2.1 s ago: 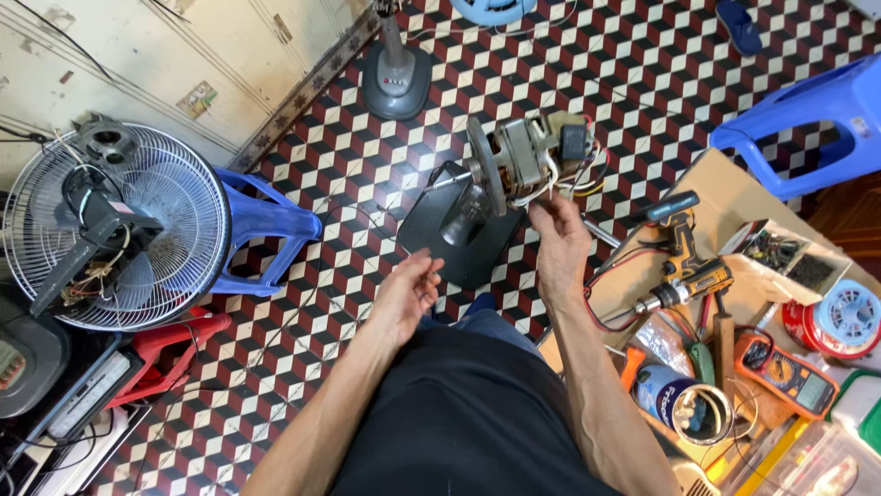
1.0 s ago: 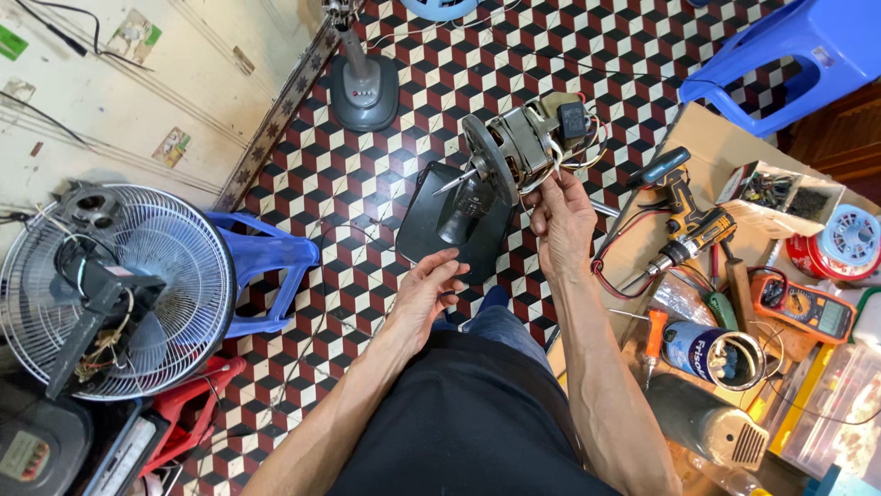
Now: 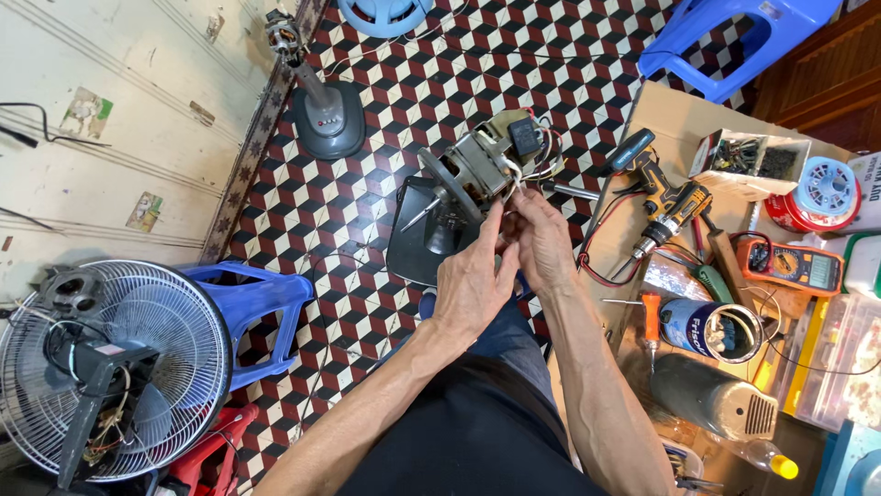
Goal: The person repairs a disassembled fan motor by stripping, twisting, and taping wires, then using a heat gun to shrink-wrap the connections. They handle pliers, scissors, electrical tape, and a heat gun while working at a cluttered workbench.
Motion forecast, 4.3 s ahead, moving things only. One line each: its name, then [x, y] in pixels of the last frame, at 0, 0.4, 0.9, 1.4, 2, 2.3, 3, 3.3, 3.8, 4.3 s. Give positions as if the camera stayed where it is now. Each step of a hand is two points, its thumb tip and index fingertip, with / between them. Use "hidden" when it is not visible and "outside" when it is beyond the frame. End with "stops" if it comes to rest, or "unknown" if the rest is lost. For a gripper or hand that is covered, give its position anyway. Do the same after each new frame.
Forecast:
black pedestal fan with exposed motor: [479, 164] [472, 168] [461, 167] [459, 168] [474, 164] stops
thin motor lead wires: [512, 187] [510, 190] [502, 191] [500, 191] [506, 187] [506, 191] [517, 198] [522, 201] [522, 191] [541, 200]
left hand: [515, 249]/[495, 196] [517, 239]/[496, 190] [507, 219]/[498, 194] [513, 221]/[494, 199] [513, 248]/[495, 218] [490, 206]/[497, 211] [502, 219]/[506, 214] [515, 222]/[516, 217] [529, 205]/[532, 204] [546, 216]/[550, 219]
right hand: [522, 195]/[510, 197] [518, 196]/[508, 197] [507, 201]/[513, 190] [511, 194]/[501, 188] [521, 198]/[519, 200] [521, 206]/[515, 201] [540, 210]/[540, 201] [552, 226]/[547, 214] [603, 359]/[614, 359] [595, 346]/[623, 343]

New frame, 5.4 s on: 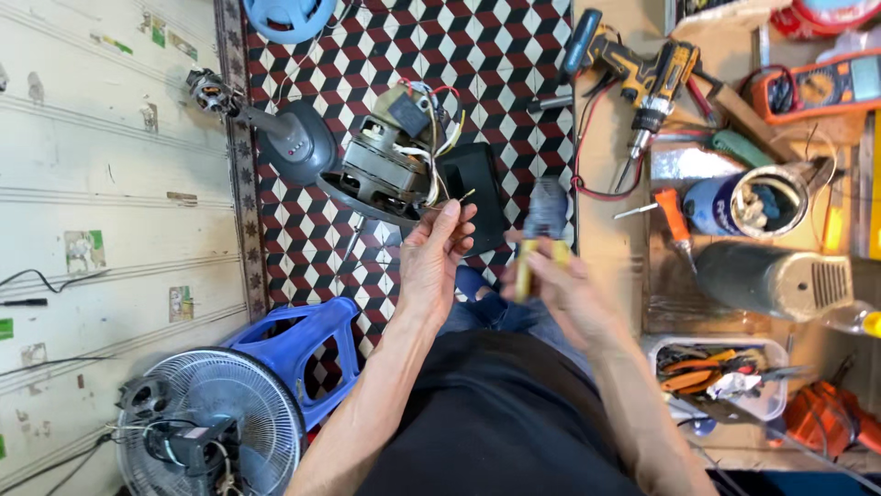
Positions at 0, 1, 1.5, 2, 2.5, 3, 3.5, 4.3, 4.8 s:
thin motor lead wires: [443, 193] [420, 194] [416, 195] [419, 193] [422, 194] stops
yellow-handled wire stripper: [542, 234] [462, 224] [462, 224] [465, 223] [468, 224] [475, 227] [476, 230] stops
right hand: [531, 259]/[511, 239] [476, 255]/[479, 194] [474, 251]/[476, 195] [471, 251]/[478, 197] [470, 252]/[480, 200] [468, 244]/[481, 213] [475, 262]/[493, 214] stops

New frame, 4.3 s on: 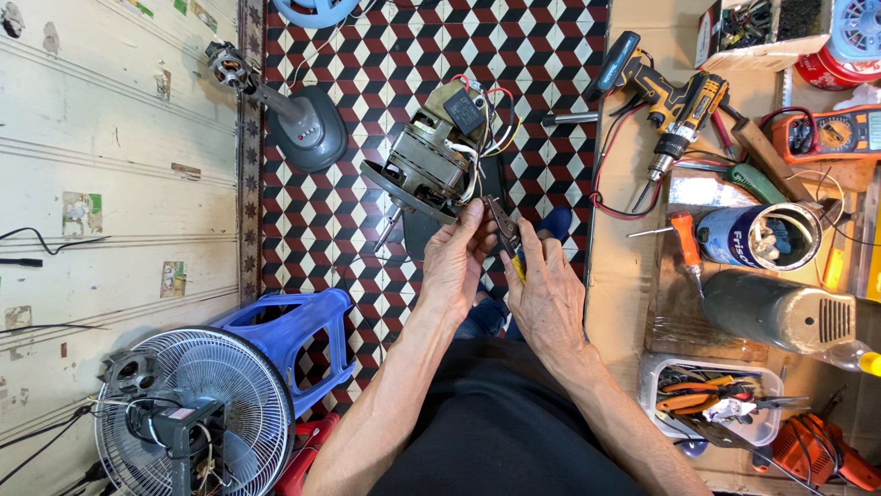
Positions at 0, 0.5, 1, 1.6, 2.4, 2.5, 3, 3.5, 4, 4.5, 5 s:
thin motor lead wires: [476, 187] [478, 190] [475, 189] [469, 170] [459, 144] stops
yellow-handled wire stripper: [507, 234] [508, 237] [515, 234] [621, 290] [634, 288] stops
left hand: [473, 210]/[483, 214] [478, 214]/[482, 217] [477, 211]/[482, 209] [461, 208]/[474, 210] [580, 237]/[589, 261] [591, 272]/[599, 260] [638, 311]/[648, 296] outside outside outside outside
right hand: [504, 260]/[525, 220] [505, 259]/[523, 223] [509, 248]/[521, 219] [626, 304]/[647, 296] [665, 364]/[684, 360] [670, 376]/[690, 375] [714, 383]/[728, 377] [837, 345]/[866, 339] outside [822, 308]/[822, 312] [811, 304]/[815, 310]

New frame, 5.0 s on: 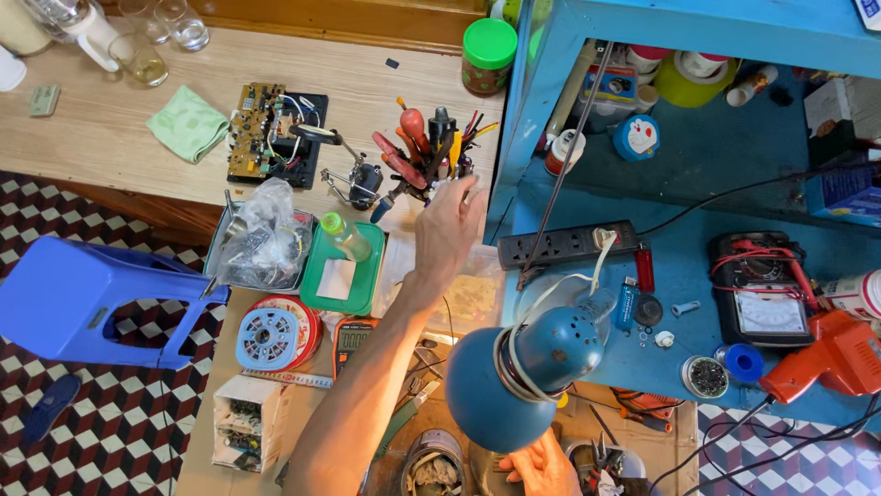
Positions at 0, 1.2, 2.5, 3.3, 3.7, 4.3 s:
thin black heat-shrink tube: hidden [447, 94] outside outside outside outside
left hand: [480, 199]/[471, 179] [438, 98]/[435, 88] outside outside outside outside
right hand: [513, 442]/[520, 415] [540, 434]/[543, 414] outside outside outside outside

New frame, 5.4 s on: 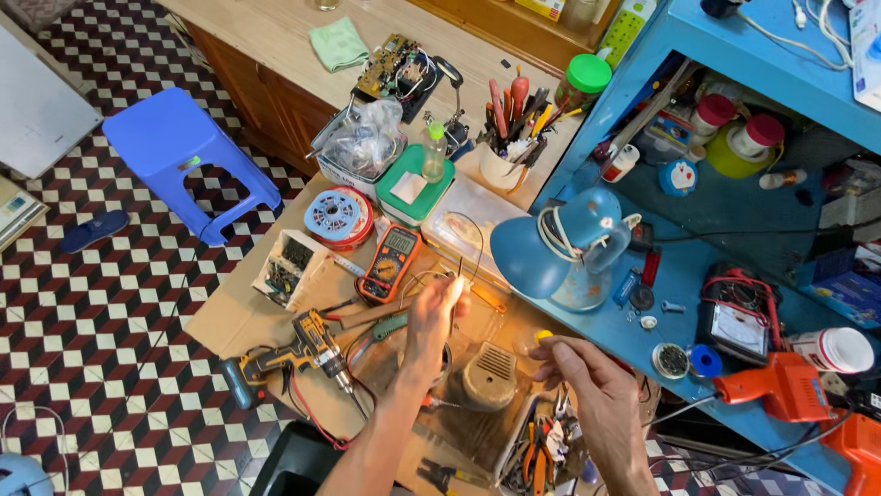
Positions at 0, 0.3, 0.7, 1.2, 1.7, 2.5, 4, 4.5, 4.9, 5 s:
red-handled scissors: [498, 110] [498, 110] [499, 104] [500, 170] [535, 467] [531, 473] outside outside outside outside
thin black heat-shrink tube: [458, 282] [487, 128] [528, 108] [499, 258] [482, 328] [466, 398] [473, 442] [462, 421] [442, 451] [441, 454]
left hand: [455, 284]/[459, 284] [497, 129]/[496, 132] [526, 109]/[525, 114] [479, 257]/[476, 250] outside [465, 408]/[465, 400] [485, 433]/[480, 431] [473, 410]/[472, 425] [450, 447]/[452, 436] [447, 450]/[445, 437]
right hand: [566, 352]/[546, 346] [545, 373]/[535, 369] [514, 406]/[505, 400] [510, 340]/[484, 344] [551, 463]/[530, 449] [522, 490]/[540, 489] outside outside outside outside

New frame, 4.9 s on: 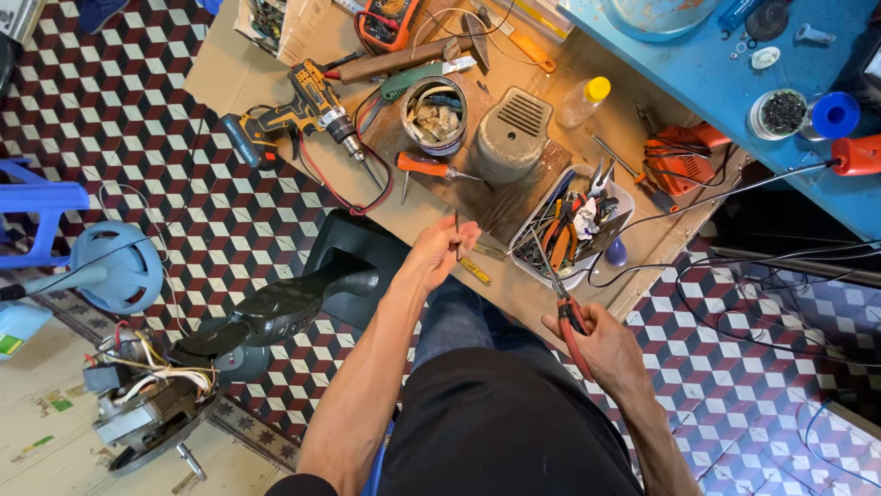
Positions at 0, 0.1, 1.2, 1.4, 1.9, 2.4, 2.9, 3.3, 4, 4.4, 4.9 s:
black pedestal fan with exposed motor: [132, 416] [132, 416] [132, 416] [132, 416] [132, 416] [132, 416] [132, 416] [132, 416] [132, 416] [132, 416] [113, 373]
red-handled scissors: [566, 303] [558, 303] [501, 279] [500, 280] [529, 278] [575, 252] [535, 237] [497, 274] stops
thin black heat-shrink tube: [457, 234] [454, 237] [430, 232] [447, 228] [480, 214] hidden hidden hidden hidden hidden hidden
short cut piece of black heat-shrink tube: hidden hidden hidden hidden hidden [474, 203] [462, 225] [316, 346] [263, 377] [251, 359] [260, 324]
left hand: [465, 230]/[469, 221] [460, 233]/[461, 221] [444, 230]/[437, 210] [461, 221]/[456, 214] [476, 206]/[483, 213] [467, 197]/[474, 194] [458, 226]/[452, 203] [296, 354]/[321, 349] [5, 447]/[13, 415] [26, 365]/[13, 339] [70, 351]/[63, 333]
right hand: [547, 320]/[574, 329] [539, 317]/[564, 324] [484, 302]/[523, 298] [483, 304]/[524, 291] [512, 290]/[550, 300] [562, 247]/[588, 255] [545, 252]/[553, 232] [323, 357]/[318, 343] [270, 372]/[271, 368] [259, 354]/[258, 348] [265, 321]/[269, 313]

